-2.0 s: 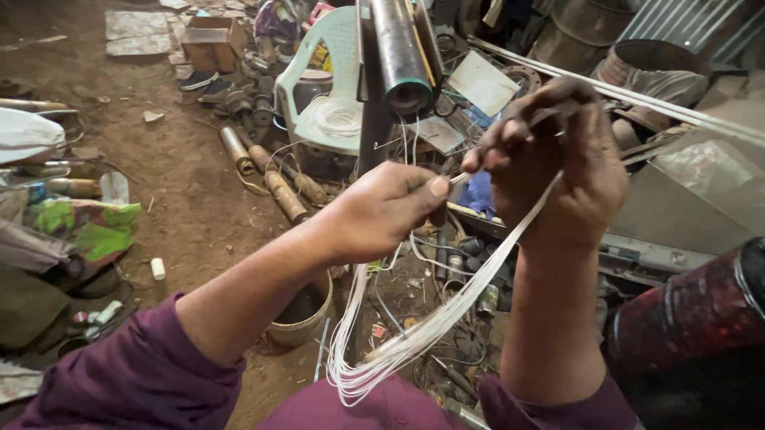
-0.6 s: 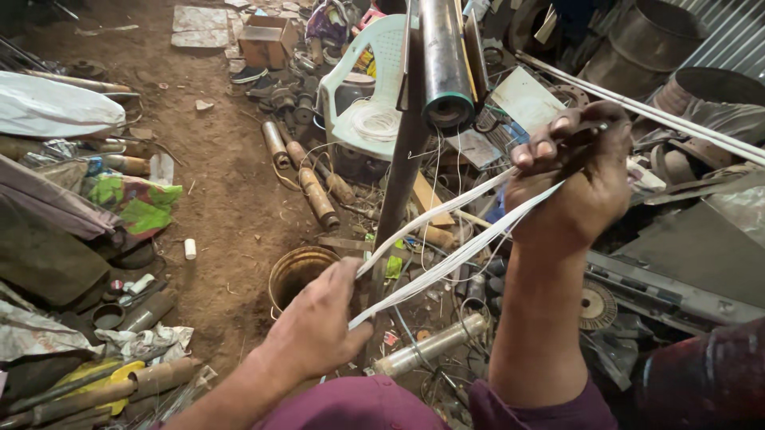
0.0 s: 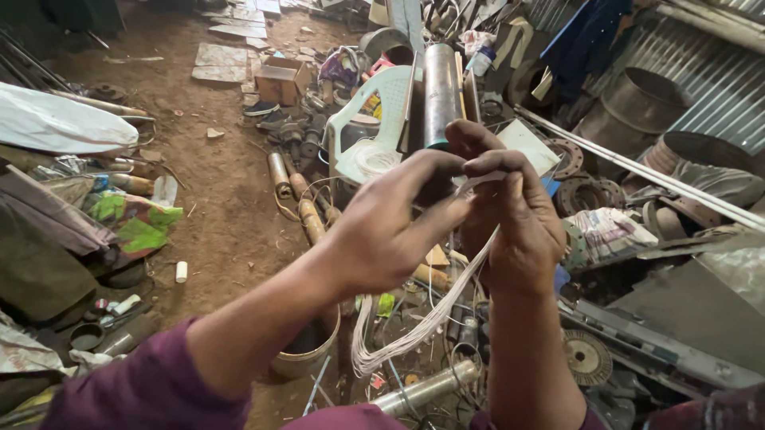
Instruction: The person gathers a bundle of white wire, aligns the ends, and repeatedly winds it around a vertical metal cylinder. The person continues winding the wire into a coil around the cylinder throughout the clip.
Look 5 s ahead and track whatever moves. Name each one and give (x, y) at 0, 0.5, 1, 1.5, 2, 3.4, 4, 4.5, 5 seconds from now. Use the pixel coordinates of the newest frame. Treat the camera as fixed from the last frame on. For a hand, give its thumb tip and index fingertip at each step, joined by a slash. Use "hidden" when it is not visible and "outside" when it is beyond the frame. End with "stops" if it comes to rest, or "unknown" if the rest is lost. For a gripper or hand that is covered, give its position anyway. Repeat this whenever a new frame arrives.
looped bundle of white wire: (440, 308) (474, 311) (482, 319) (501, 330) (460, 343) (492, 295) (516, 268) (488, 301) (476, 305)
left hand: (450, 215)/(452, 175) (473, 188)/(489, 166) (477, 214)/(504, 186) (498, 201)/(486, 188) (480, 207)/(488, 213) (482, 140)/(492, 156) (488, 153)/(492, 141) (427, 208)/(432, 182) (427, 195)/(434, 170)
right hand: (520, 175)/(481, 169) (497, 206)/(511, 195) (504, 224)/(500, 217) (519, 224)/(518, 218) (509, 224)/(506, 229) (536, 162)/(530, 166) (517, 152)/(527, 137) (473, 212)/(477, 204) (471, 201)/(474, 194)

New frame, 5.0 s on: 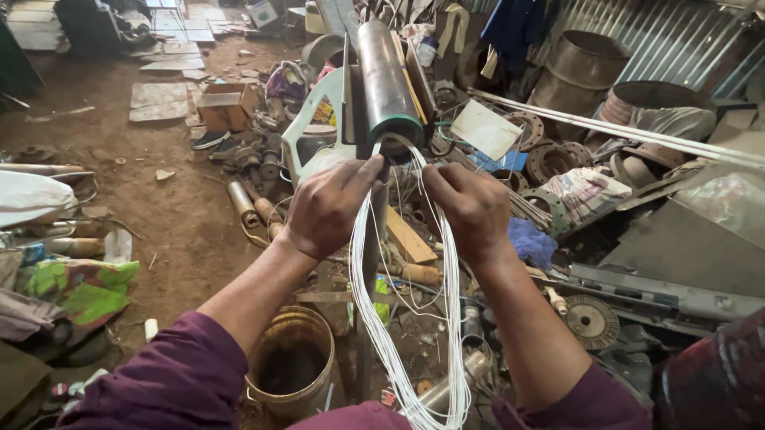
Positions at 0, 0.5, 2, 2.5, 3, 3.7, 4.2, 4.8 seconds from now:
looped bundle of white wire: (452, 293) (446, 295) (488, 255) (464, 273) (401, 283) (404, 274) (416, 264) (405, 245)
left hand: (378, 186)/(380, 157) (371, 182)/(376, 155) (386, 110)/(403, 90) (385, 127)/(410, 96) (400, 137)/(411, 100) (393, 115)/(416, 95) (397, 116)/(418, 94) (394, 123)/(408, 89)
right hand: (427, 183)/(428, 174) (422, 186)/(420, 168) (433, 156)/(424, 147) (425, 159)/(436, 138) (403, 173)/(411, 175) (423, 167)/(422, 156) (412, 162)/(418, 166) (430, 155)/(428, 145)

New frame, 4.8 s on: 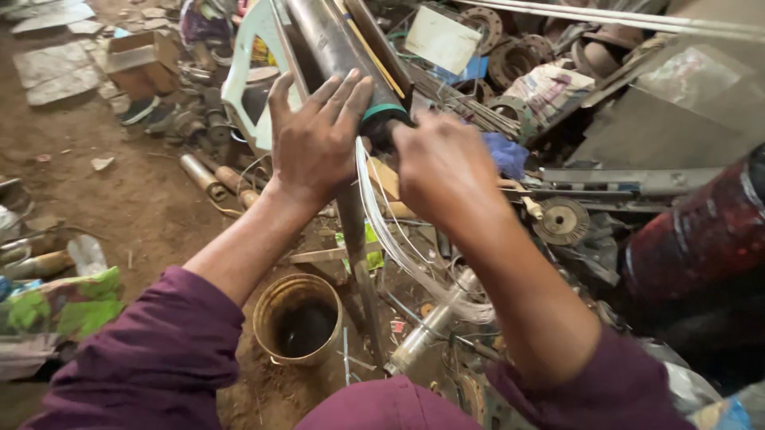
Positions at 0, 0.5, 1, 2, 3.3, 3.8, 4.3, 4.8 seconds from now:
looped bundle of white wire: (400, 251) (487, 216) (481, 214) (461, 195) (422, 249) (414, 255) (420, 227) (436, 236)
left hand: (358, 115)/(366, 74) (343, 119)/(348, 77) (428, 70)/(404, 59) (435, 81)/(414, 64) (454, 64)/(435, 36) (451, 89)/(438, 80) (434, 84)/(430, 74) (423, 74)/(410, 61)
right hand: (407, 150)/(401, 137) (348, 183)/(375, 126) (378, 156)/(374, 159) (389, 157)/(387, 166) (416, 160)/(417, 156) (412, 153)/(413, 163) (420, 161)/(424, 169) (432, 172)/(419, 146)

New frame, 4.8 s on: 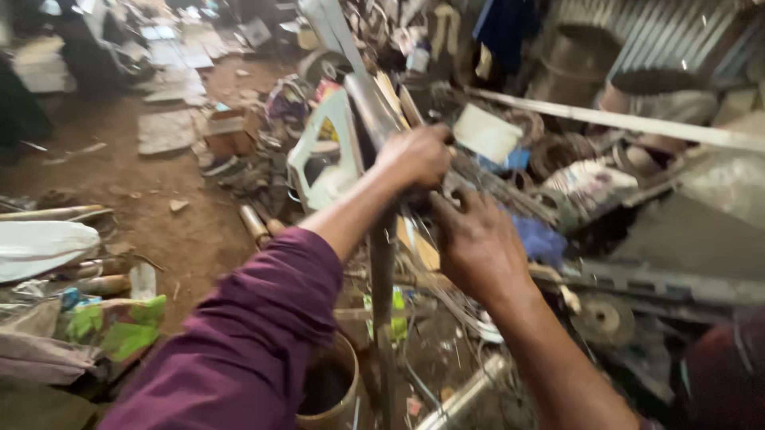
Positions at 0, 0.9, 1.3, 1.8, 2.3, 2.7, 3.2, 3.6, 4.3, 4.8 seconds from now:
looped bundle of white wire: (445, 293) (472, 270) (485, 270) (451, 296) (423, 235) (419, 293) (414, 294) (412, 294) (417, 278) (470, 263)
left hand: (451, 153)/(442, 142) (438, 147)/(429, 132) (445, 148)/(435, 129) (458, 153)/(445, 141) (468, 153)/(456, 124) (468, 154)/(457, 125) (464, 158)/(458, 137) (460, 162)/(457, 151) (455, 155)/(455, 146) (454, 149)/(448, 135)
right hand: (447, 234)/(438, 210) (385, 233)/(407, 214) (406, 206)/(403, 207) (410, 211)/(406, 216) (423, 251)/(430, 225) (430, 226)/(428, 213) (422, 213)/(429, 219) (415, 209)/(420, 218) (429, 212)/(428, 200) (382, 257)/(409, 206)

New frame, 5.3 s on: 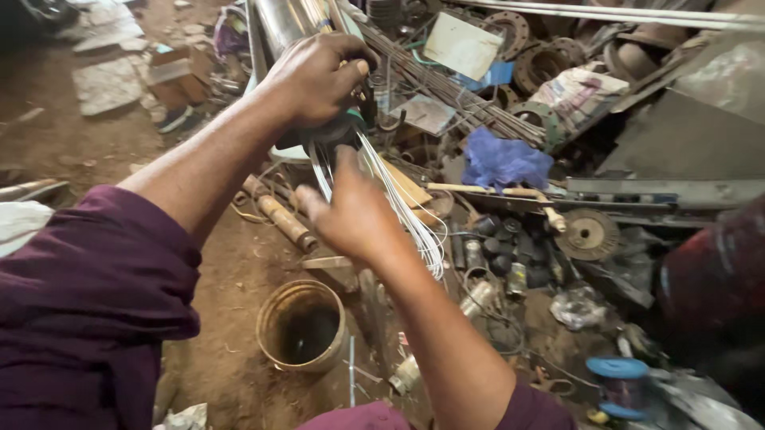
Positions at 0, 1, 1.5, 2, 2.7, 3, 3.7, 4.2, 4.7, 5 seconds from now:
looped bundle of white wire: (406, 215) (396, 215) (395, 209) (415, 216) (377, 236) (353, 238) (351, 227) (363, 217) (374, 225) (376, 213)
left hand: (363, 66)/(364, 58) (323, 72)/(325, 61) (327, 71)/(327, 57) (361, 63)/(350, 48) (386, 63)/(384, 38) (374, 69)/(377, 53) (381, 52)/(372, 36) (379, 61)/(385, 47) (381, 82)/(386, 74) (378, 81)/(384, 75)
right hand: (306, 188)/(338, 152) (296, 178)/(306, 166) (288, 178)/(301, 157) (315, 151)/(321, 146) (335, 137)/(329, 135) (317, 130)/(322, 127) (357, 154)/(367, 123) (366, 148)/(369, 140) (339, 132)/(353, 148) (371, 146)/(372, 140)

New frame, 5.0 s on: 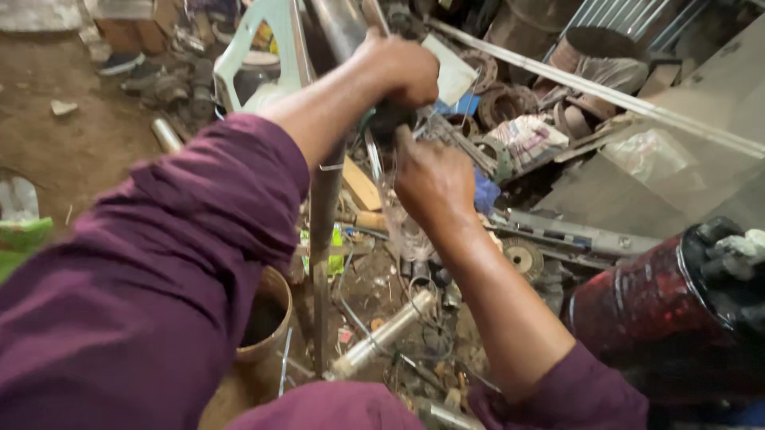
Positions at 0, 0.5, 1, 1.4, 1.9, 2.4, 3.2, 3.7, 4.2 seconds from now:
looped bundle of white wire: (397, 213) (392, 199) (404, 181) (430, 187) (440, 198) (425, 202) (423, 199) (376, 186) (369, 181)
left hand: (419, 93)/(418, 88) (416, 91)/(418, 84) (422, 80)/(414, 62) (416, 90)/(410, 77) (409, 89)/(410, 69) (410, 89)/(416, 71) (429, 93)/(431, 61) (411, 84)/(424, 61) (412, 71)/(418, 69)
right hand: (407, 151)/(405, 145) (398, 143)/(401, 139) (415, 203)/(413, 179) (356, 163)/(379, 146) (368, 146)/(372, 133) (356, 148)/(367, 152) (383, 134)/(375, 130) (426, 141)/(428, 131) (397, 142)/(395, 128)

